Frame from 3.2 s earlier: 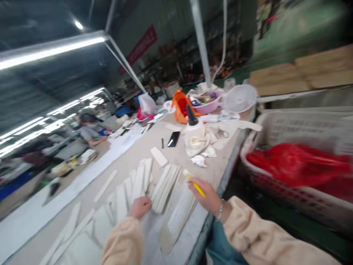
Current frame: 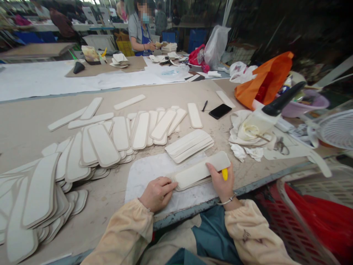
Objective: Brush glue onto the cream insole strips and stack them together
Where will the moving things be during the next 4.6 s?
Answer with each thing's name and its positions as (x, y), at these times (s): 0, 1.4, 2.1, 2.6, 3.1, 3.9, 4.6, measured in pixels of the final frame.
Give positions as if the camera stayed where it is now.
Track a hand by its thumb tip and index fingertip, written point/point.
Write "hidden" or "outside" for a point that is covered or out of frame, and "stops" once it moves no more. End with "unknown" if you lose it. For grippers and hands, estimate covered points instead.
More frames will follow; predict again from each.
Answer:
yellow glue brush: (225, 173) (228, 163) (214, 167) (228, 166) (235, 166) (247, 164) (252, 165)
cream insole strip: (200, 172) (197, 173) (197, 174) (199, 172) (200, 172) (207, 172) (212, 175)
beige insole backing piece: (199, 182) (199, 182) (199, 182) (199, 182) (199, 182) (211, 175) (217, 179)
left hand: (171, 189)/(179, 185) (172, 186)/(180, 183) (171, 186)/(177, 182) (172, 186)/(179, 183) (172, 185)/(179, 183) (210, 165)/(209, 148) (218, 161)/(217, 155)
right hand: (209, 164)/(218, 163) (223, 160)/(225, 159) (211, 170)/(209, 167) (221, 165)/(226, 162) (227, 164)/(232, 162) (232, 161)/(240, 162) (239, 159)/(247, 161)

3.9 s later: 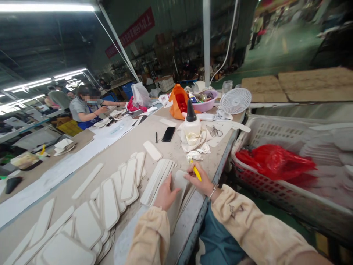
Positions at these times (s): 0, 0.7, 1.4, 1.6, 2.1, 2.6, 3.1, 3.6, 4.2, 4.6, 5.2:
yellow glue brush: (195, 170) (198, 168) (200, 166) (200, 168) (199, 169) (198, 169) (192, 175) (178, 203) (189, 175) (187, 187) (192, 181)
cream insole strip: (178, 197) (181, 198) (184, 199) (185, 201) (186, 204) (184, 203) (176, 206) (177, 206) (176, 212) (166, 208) (171, 191)
beige insole backing piece: (179, 199) (181, 201) (184, 201) (185, 204) (186, 207) (184, 206) (177, 208) (178, 208) (177, 213) (167, 209) (170, 193)
left hand: (179, 188)/(172, 173) (179, 182)/(179, 176) (176, 198)/(185, 201) (180, 216)/(188, 216) (187, 229)/(189, 227) (183, 229)/(183, 228) (167, 223)/(168, 237) (166, 222)/(166, 238) (165, 225)/(164, 240) unknown
right hand: (185, 176)/(192, 171) (187, 171)/(194, 168) (189, 169)/(196, 166) (189, 170)/(195, 167) (188, 172)/(195, 169) (188, 172)/(194, 169) (187, 177)/(188, 173) (173, 216)/(171, 204) (185, 179)/(183, 174) (181, 196)/(182, 191) (183, 191)/(189, 185)

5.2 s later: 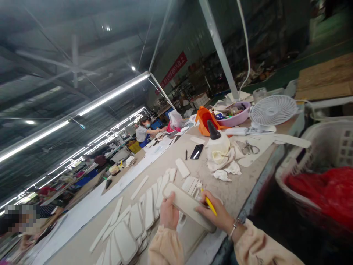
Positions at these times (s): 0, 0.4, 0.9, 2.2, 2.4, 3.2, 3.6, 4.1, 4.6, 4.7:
cream insole strip: (188, 206) (181, 198) (179, 200) (177, 201) (180, 200) (181, 202) (182, 206) (157, 205) (158, 189) (159, 190)
beige insole backing piece: (188, 208) (181, 201) (179, 202) (178, 203) (181, 202) (182, 205) (183, 207) (158, 207) (159, 190) (160, 192)
left hand: (176, 192)/(174, 191) (164, 188)/(163, 184) (163, 191)/(160, 187) (162, 192)/(160, 188) (161, 192)/(159, 189) (171, 200)/(167, 194) (172, 201)/(168, 196) (154, 191)/(153, 188) (156, 176)/(156, 176) (163, 186)/(160, 182)
right hand: (199, 209)/(205, 205) (201, 206)/(207, 200) (199, 206)/(205, 199) (199, 204)/(206, 200) (200, 200)/(207, 199) (201, 199)/(208, 199) (201, 201)/(208, 202) (199, 201)/(204, 204) stops

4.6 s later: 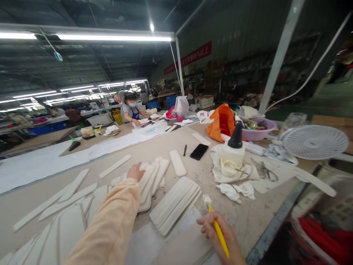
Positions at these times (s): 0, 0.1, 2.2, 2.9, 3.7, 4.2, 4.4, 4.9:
yellow glue brush: (217, 228) (221, 233) (253, 176) outside (227, 233) (207, 264) outside (233, 236)
cream insole strip: (145, 180) (147, 184) (139, 188) stops
beige insole backing piece: (145, 183) (147, 186) (139, 191) stops
left hand: (147, 163)/(147, 163) (153, 179)/(151, 174) outside/(165, 252) outside/(159, 243) outside/(161, 243) outside/(161, 243) outside/(161, 243) outside/(162, 241)
right hand: (209, 225)/(207, 229) (210, 224)/(207, 229) (255, 163)/(251, 173) (186, 256)/outside (215, 223)/(216, 234) (199, 253)/outside (186, 261)/outside (224, 229)/(225, 240)

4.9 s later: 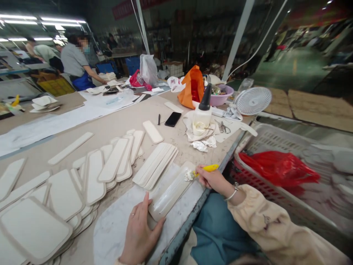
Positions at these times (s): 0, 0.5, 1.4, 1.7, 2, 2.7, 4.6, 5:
yellow glue brush: (202, 170) (197, 178) (188, 198) (191, 185) (192, 191) (182, 194) (216, 181) (217, 179)
right hand: (196, 168)/(197, 175) (189, 178)/(190, 181) (180, 195)/(182, 196) (182, 185)/(184, 186) (184, 191)/(184, 193) (177, 187)/(174, 198) (213, 182)/(207, 184) (212, 180)/(206, 178)

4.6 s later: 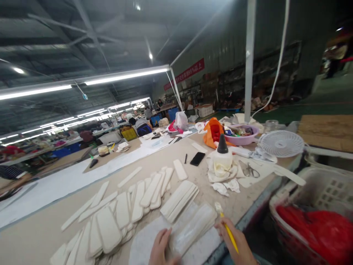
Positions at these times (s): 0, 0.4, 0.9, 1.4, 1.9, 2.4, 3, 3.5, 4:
yellow glue brush: (227, 229) (230, 228) (229, 229) (226, 228) (225, 228) (229, 225) (224, 224) (228, 233) (218, 206)
cream insole strip: hidden (176, 198) (176, 198) (178, 197) (176, 198) (179, 204) (198, 258) (198, 256) (194, 227)
right hand: (222, 228)/(220, 230) (224, 227)/(220, 224) (221, 226)/(217, 225) (219, 226)/(217, 226) (218, 225)/(216, 227) (221, 222)/(221, 220) (215, 230)/(219, 224) (219, 246)/(222, 232) (206, 210)/(213, 205)

